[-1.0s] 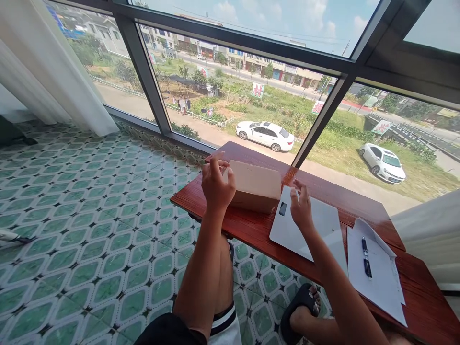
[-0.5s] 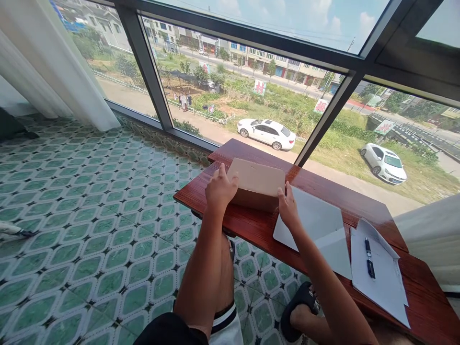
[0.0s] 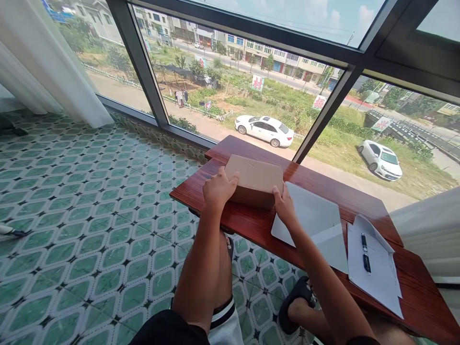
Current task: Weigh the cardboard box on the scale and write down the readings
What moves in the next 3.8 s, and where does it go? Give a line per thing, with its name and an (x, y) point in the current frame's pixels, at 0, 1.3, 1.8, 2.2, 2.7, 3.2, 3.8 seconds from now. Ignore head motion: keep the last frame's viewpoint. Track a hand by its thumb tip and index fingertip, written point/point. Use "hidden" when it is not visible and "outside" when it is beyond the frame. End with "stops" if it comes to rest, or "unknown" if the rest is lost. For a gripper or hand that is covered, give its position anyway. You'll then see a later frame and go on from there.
brown cardboard box: (253, 180) (260, 175) (283, 181) (301, 188) (333, 196) (338, 207) (334, 210)
left hand: (236, 174)/(223, 170) (242, 170)/(228, 163) (265, 176)/(250, 165) (282, 184)/(268, 169) (304, 195)/(300, 179) (309, 200)/(303, 186) (304, 202)/(301, 190)
right hand: (275, 186)/(277, 178) (278, 190)/(287, 176) (291, 211)/(312, 187) (313, 220)/(332, 197) (347, 228)/(363, 207) (357, 234)/(369, 213) (354, 235)/(366, 215)

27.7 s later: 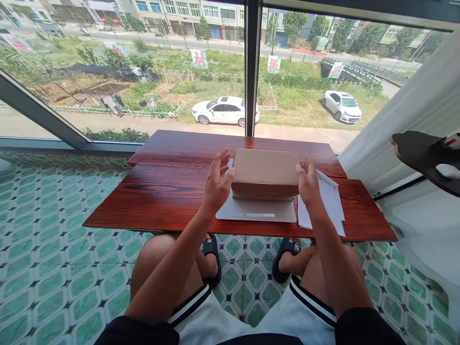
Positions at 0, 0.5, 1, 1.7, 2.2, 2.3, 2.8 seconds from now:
brown cardboard box: (264, 173) (266, 173) (266, 174) (249, 163) (214, 153) (207, 153) (179, 158)
left hand: (232, 169)/(228, 150) (241, 172)/(232, 159) (242, 173)/(233, 160) (222, 165)/(214, 148) (183, 157)/(172, 140) (175, 155)/(164, 140) (146, 155)/(136, 143)
right hand: (298, 166)/(304, 156) (295, 175)/(295, 165) (294, 175)/(295, 164) (278, 167)/(284, 154) (240, 156)/(251, 142) (233, 155)/(245, 142) (204, 161)/(216, 147)

